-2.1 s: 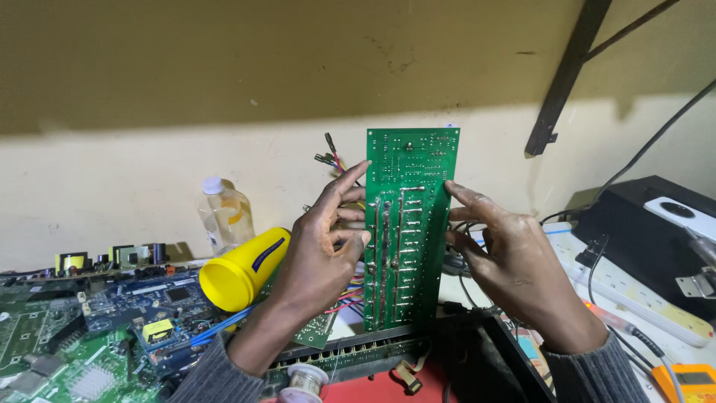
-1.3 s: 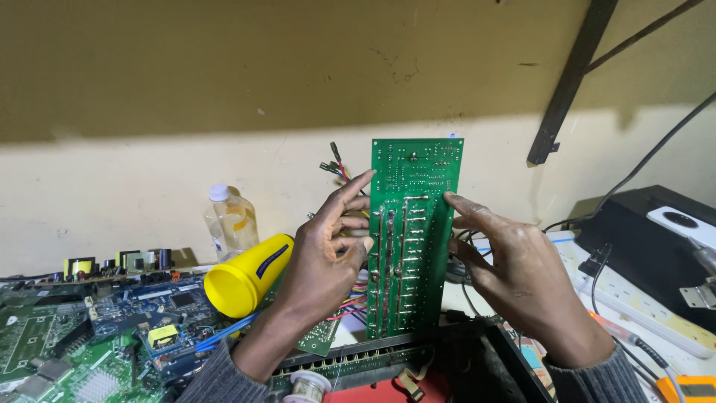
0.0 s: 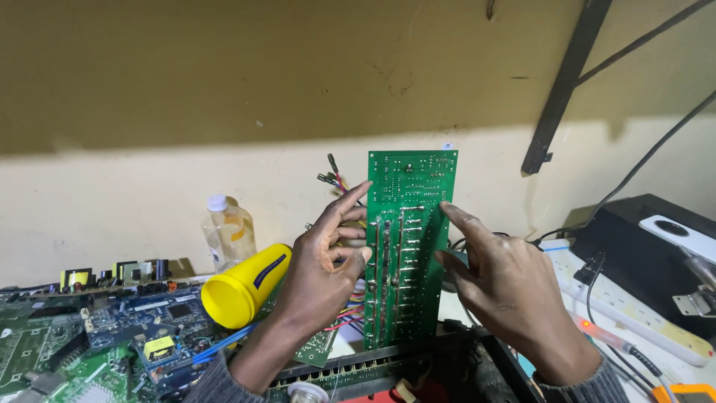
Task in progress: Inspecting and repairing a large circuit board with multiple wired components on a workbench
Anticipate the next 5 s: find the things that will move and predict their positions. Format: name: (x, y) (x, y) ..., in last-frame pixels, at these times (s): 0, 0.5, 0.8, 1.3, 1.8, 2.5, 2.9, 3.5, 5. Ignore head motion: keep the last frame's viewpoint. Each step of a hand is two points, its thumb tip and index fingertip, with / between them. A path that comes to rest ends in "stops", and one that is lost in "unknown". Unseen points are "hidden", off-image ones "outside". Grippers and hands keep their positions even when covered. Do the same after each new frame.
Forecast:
right hand: (442, 259)/(443, 204) (440, 258)/(451, 181) (436, 256)/(460, 173) (441, 251)/(469, 160) (441, 253)/(443, 184) (509, 305)/(498, 319) outside (444, 250)/(456, 161) (429, 266)/(447, 198)

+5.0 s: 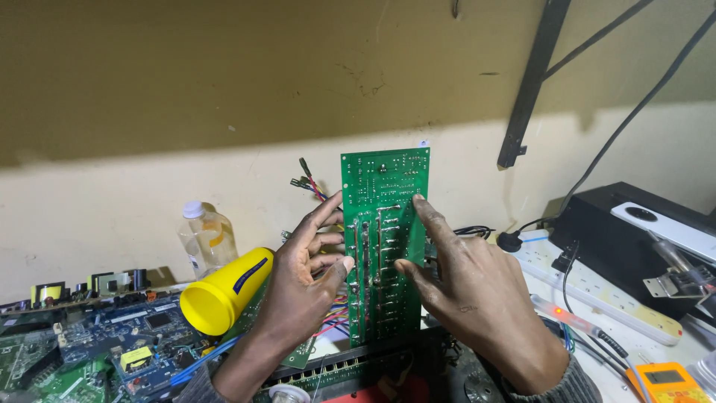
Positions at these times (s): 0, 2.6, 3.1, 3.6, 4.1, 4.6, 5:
large green circuit board with wires: (384, 246) (494, 321) (428, 279) (390, 253) (393, 245) stops
left hand: (346, 261)/(337, 193) (435, 401)/(455, 369) (386, 292)/(385, 258) (346, 246)/(339, 216) (353, 268)/(355, 216) (360, 275)/(361, 204) (367, 280)/(365, 210)
right hand: (402, 265)/(419, 197) (552, 301)/(522, 278) (477, 269)/(526, 275) (440, 238)/(434, 253) (438, 211)/(454, 262) (424, 225)/(415, 217) (425, 233)/(442, 190)

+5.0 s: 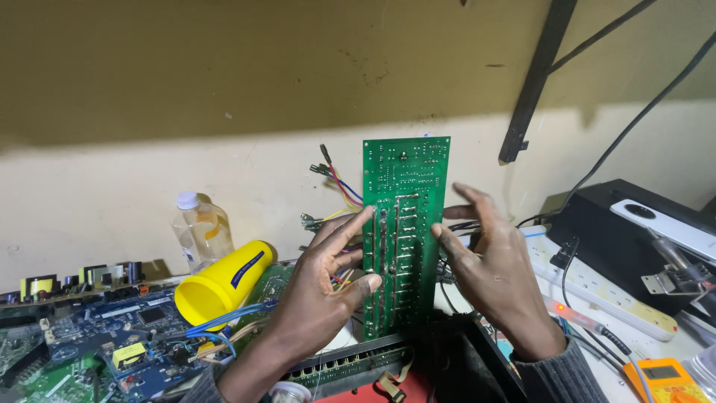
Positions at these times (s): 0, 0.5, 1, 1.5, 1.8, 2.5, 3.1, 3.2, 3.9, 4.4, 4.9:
large green circuit board with wires: (402, 236) (403, 237) (402, 237) (405, 237) (406, 239) (411, 244) (412, 244) (415, 245) (427, 247) stops
soldering iron with red light: (558, 308) (558, 308) (558, 308) (558, 308) (558, 308) (558, 308) (650, 263) (644, 259) (497, 285) (493, 292) (488, 293)
left hand: (375, 276)/(373, 204) (372, 276)/(373, 204) (372, 278)/(371, 205) (374, 275)/(374, 208) (373, 273)/(373, 205) (373, 271)/(375, 212) (375, 269)/(375, 210) (375, 273)/(375, 213) (381, 267)/(386, 225) stops
right hand: (435, 228)/(452, 184) (434, 228)/(433, 190) (433, 234)/(449, 172) (404, 254)/(391, 217) (415, 247)/(412, 184) (555, 288)/(584, 312) (681, 263)/(643, 268) (677, 265)/(632, 257) (511, 296)/(505, 276) (504, 299)/(495, 283) (495, 302)/(490, 284)

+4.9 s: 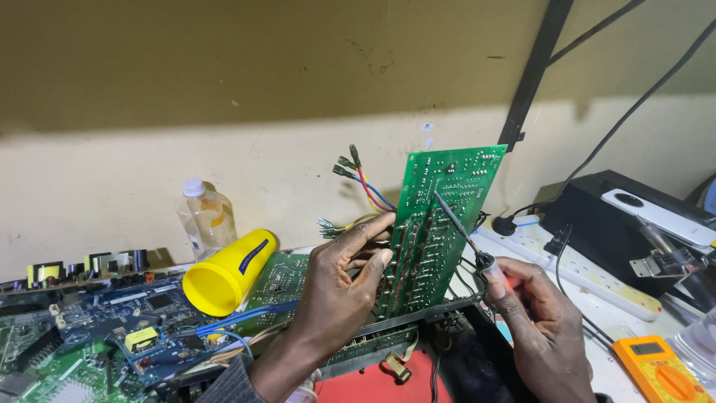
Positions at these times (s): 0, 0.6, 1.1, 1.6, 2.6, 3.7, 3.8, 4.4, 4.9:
large green circuit board with wires: (435, 233) (436, 234) (436, 233) (446, 241) stops
soldering iron with red light: (492, 272) (495, 272) (541, 280) (526, 282) (529, 288) (525, 299) (531, 296) (531, 290) (535, 289)
left hand: (387, 254)/(395, 215) (389, 255)/(397, 217) (388, 255)/(393, 217) (400, 255)/(406, 237) stops
right hand: (495, 284)/(489, 268) (500, 285)/(490, 268) (551, 291)/(537, 279) (538, 294)/(522, 282) (541, 299)/(526, 285) (538, 309)/(521, 297) (546, 307)/(528, 290) (543, 302)/(525, 286) (536, 302)/(532, 283)

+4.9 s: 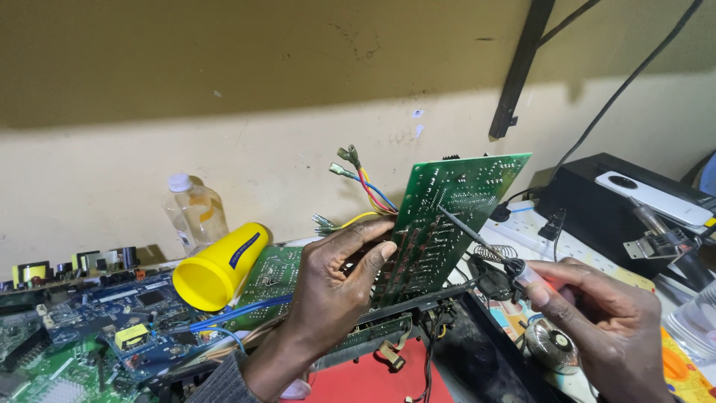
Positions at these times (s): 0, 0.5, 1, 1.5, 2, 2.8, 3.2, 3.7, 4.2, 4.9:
soldering iron with red light: (526, 276) (536, 278) (534, 277) (539, 278) (536, 277) (558, 260) (546, 269) (536, 266) (541, 268) (535, 283)
right hand: (530, 289)/(525, 269) (539, 289)/(539, 260) (538, 289)/(536, 261) (544, 291)/(546, 265) (542, 291)/(539, 267) (565, 283)/(564, 237) (553, 284)/(554, 249) (549, 277)/(546, 252) (554, 279)/(550, 255) (551, 288)/(535, 262)

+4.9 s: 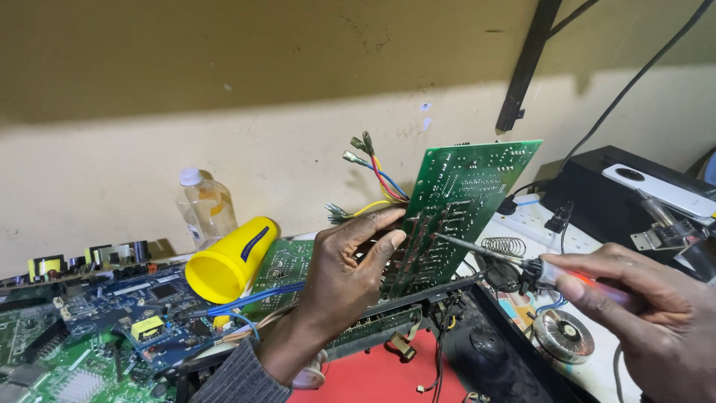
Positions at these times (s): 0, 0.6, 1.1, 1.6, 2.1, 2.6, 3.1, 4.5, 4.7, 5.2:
soldering iron with red light: (548, 273) (555, 254) (562, 257) (561, 253) (562, 255) (564, 249) (569, 249) (593, 268) (577, 266) (553, 262)
right hand: (565, 278)/(548, 252) (571, 263)/(564, 238) (579, 267)/(569, 244) (575, 265)/(566, 238) (578, 266)/(569, 242) (580, 260)/(574, 232) (586, 261)/(576, 236) (609, 285)/(600, 255) (587, 277)/(589, 253) (562, 268)/(566, 247)

